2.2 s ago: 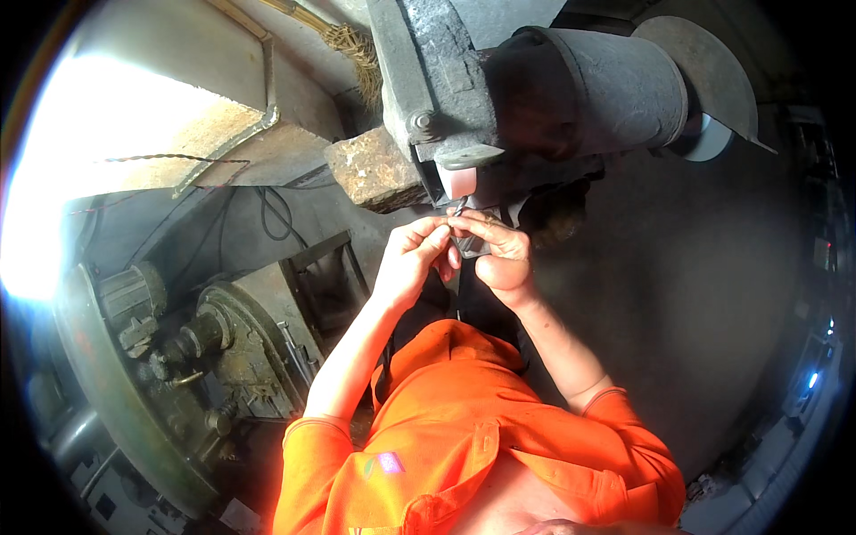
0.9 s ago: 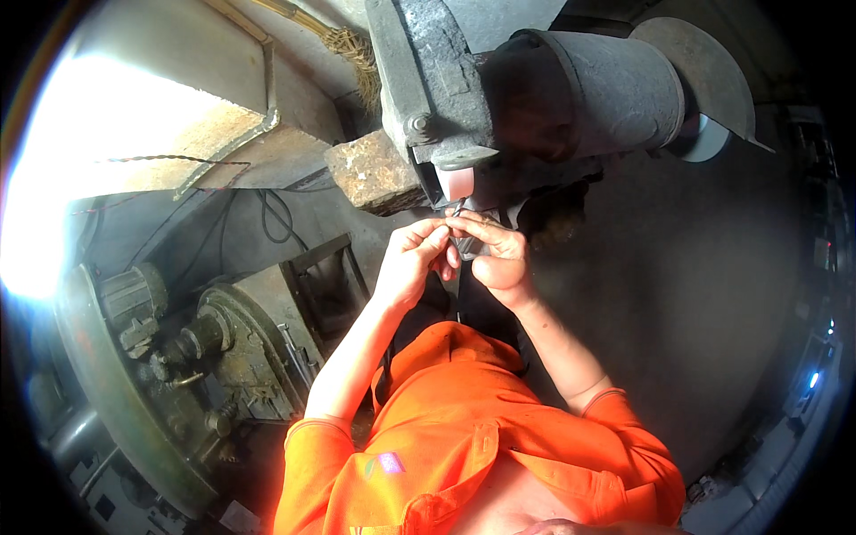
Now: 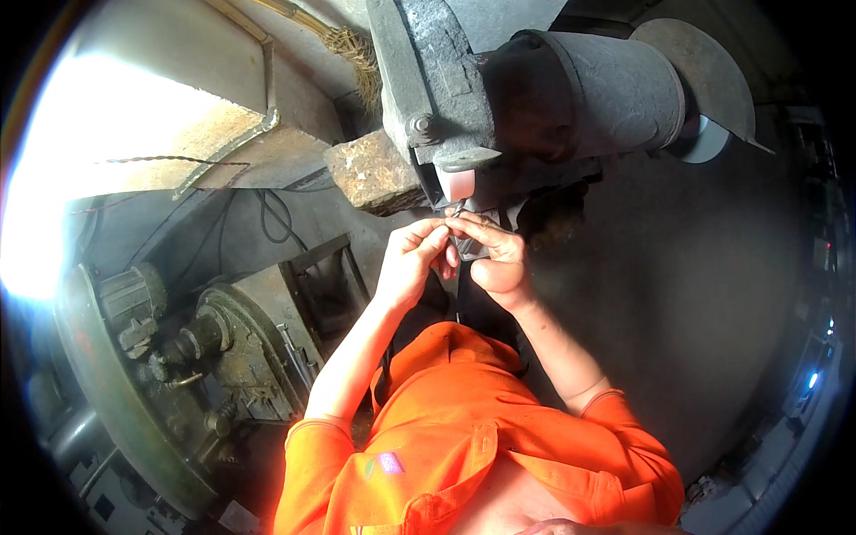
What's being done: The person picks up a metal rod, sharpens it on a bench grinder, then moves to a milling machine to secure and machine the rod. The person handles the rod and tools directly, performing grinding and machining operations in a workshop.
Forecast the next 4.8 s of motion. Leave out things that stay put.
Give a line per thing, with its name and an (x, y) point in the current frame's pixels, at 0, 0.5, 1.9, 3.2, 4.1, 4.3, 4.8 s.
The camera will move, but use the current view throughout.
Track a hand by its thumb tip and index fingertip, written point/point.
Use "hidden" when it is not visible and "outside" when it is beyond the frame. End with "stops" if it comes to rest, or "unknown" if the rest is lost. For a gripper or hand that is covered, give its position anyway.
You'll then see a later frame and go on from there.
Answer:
small metal rod (drill bit): (455, 214) (455, 214) (461, 225) (208, 339) (146, 406) (145, 408) (128, 405)
left hand: (444, 227)/(460, 232) (444, 228)/(460, 232) (451, 237)/(467, 238) (243, 333)/(249, 304) (147, 391)/(146, 373) (143, 397)/(144, 374) (114, 402)/(119, 369)
right hand: (479, 263)/(454, 222) (479, 262)/(454, 220) (482, 274)/(459, 231) (315, 408)/(214, 349) (213, 439)/(146, 420) (208, 437)/(145, 420) (184, 425)/(120, 414)

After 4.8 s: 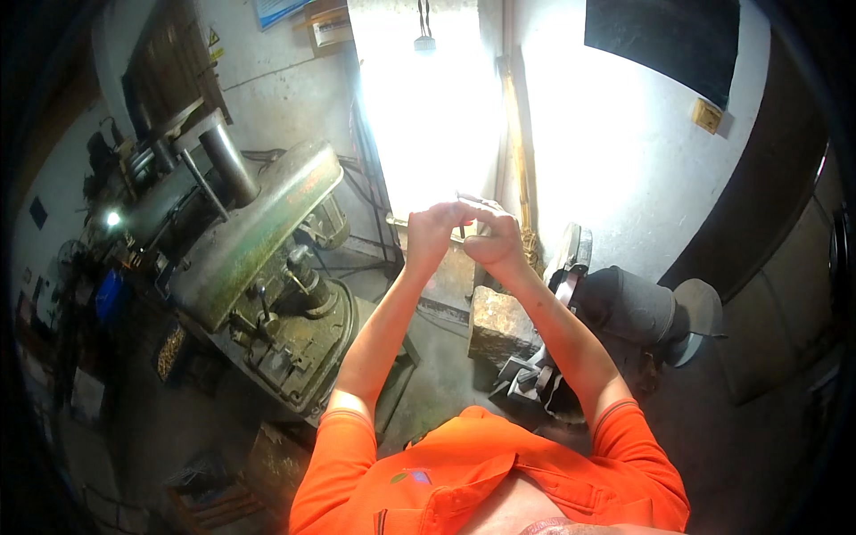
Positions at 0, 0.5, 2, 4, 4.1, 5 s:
small metal rod (drill bit): (460, 215) (465, 215) (541, 330) stops
left hand: (459, 208)/(471, 211) (464, 207)/(477, 209) (536, 336)/(539, 345) (540, 335)/(544, 342) stops
right hand: (472, 241)/(458, 210) (475, 236)/(463, 207) (543, 369)/(540, 333) (540, 361)/(543, 333) (540, 361)/(543, 332) unknown

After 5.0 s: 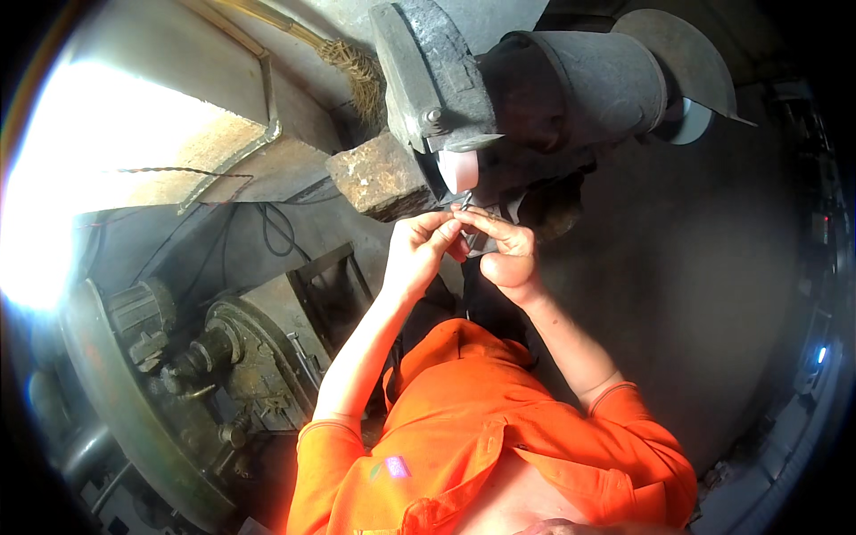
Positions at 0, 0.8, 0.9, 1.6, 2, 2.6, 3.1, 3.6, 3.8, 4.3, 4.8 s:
small metal rod (drill bit): (463, 207) (461, 207) (461, 207) (462, 206) (461, 206) (465, 210) (478, 228) (474, 219) (468, 213) (462, 202) (461, 203)
left hand: (459, 221)/(470, 223) (455, 221)/(468, 225) (456, 221)/(468, 225) (458, 218)/(469, 222) (455, 218)/(468, 222) (459, 224)/(472, 228) (478, 246)/(486, 240) (468, 236)/(479, 234) (463, 229)/(477, 227) (456, 219)/(469, 216) (455, 217)/(469, 217)

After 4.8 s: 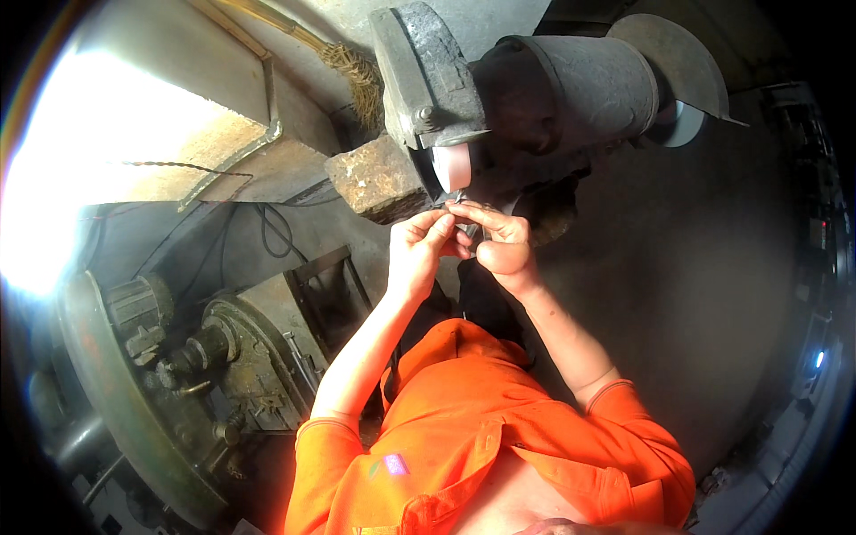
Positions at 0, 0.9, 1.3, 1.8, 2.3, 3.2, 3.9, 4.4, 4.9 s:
small metal rod (drill bit): (455, 202) (456, 200) (456, 201) (465, 220) (423, 299) (326, 328) (154, 373) (151, 353) (153, 338)
left hand: (449, 216)/(463, 216) (450, 216)/(461, 213) (450, 215)/(463, 217) (459, 236)/(468, 228) (418, 315)/(420, 294) (350, 346)/(336, 323) (172, 353)/(173, 324) (168, 336)/(171, 312) (160, 339)/(155, 313)
right hand: (475, 246)/(454, 207) (480, 248)/(456, 207) (472, 245)/(454, 207) (495, 274)/(462, 230) (477, 347)/(416, 324) (412, 365)/(326, 363) (234, 417)/(176, 401) (225, 387)/(139, 375) (216, 344)/(141, 342)

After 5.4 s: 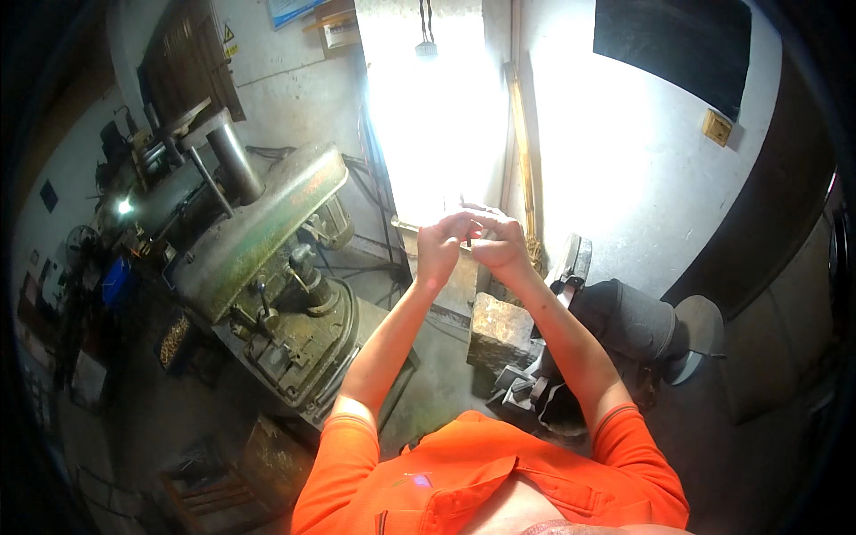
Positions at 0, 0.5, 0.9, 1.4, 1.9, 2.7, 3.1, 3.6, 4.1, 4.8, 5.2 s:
small metal rod (drill bit): (465, 222) (464, 225) (468, 225) (465, 225) (470, 225) (520, 343) (522, 371) (526, 358) (539, 357) (537, 370) (548, 363)
left hand: (466, 221)/(478, 218) (462, 226)/(476, 221) (469, 221)/(478, 218) (465, 221)/(476, 217) (472, 223)/(482, 218) (511, 356)/(510, 349) (514, 375)/(516, 384) (518, 364)/(519, 360) (530, 361)/(533, 353) (528, 374)/(530, 365) (542, 372)/(544, 368)
right hand: (479, 247)/(461, 215) (475, 244)/(466, 234) (479, 244)/(472, 234) (477, 243)/(468, 233) (481, 245)/(468, 215) (522, 372)/(518, 340) (524, 403)/(521, 367) (528, 391)/(524, 357) (541, 390)/(535, 360) (533, 400)/(530, 371) (547, 390)/(546, 364)

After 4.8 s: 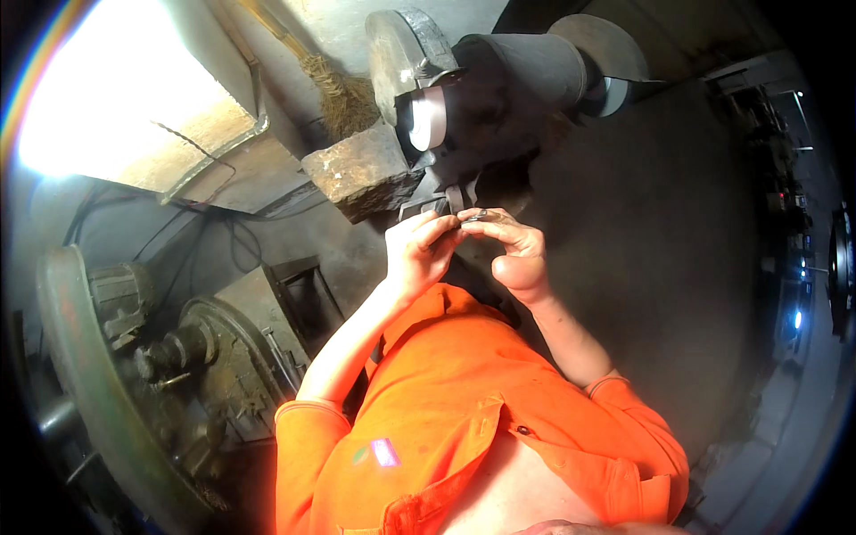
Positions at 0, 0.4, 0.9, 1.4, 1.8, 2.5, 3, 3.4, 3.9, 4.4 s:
small metal rod (drill bit): (471, 219) (470, 195) (464, 183) (455, 189) (455, 192) (448, 176) (441, 175) (438, 171) stops
left hand: (462, 230)/(457, 220) (472, 210)/(468, 202) (463, 197)/(461, 190) (453, 202)/(449, 191) (456, 203)/(452, 194) (449, 187)/(445, 181) (444, 185)/(441, 177) (442, 181)/(440, 174) stops
right hand: (498, 259)/(468, 231) (500, 231)/(474, 202) (495, 205)/(469, 185) (486, 213)/(458, 194) (484, 219)/(460, 196) (474, 197)/(452, 175) (470, 192)/(447, 170) (470, 190)/(446, 166) stops

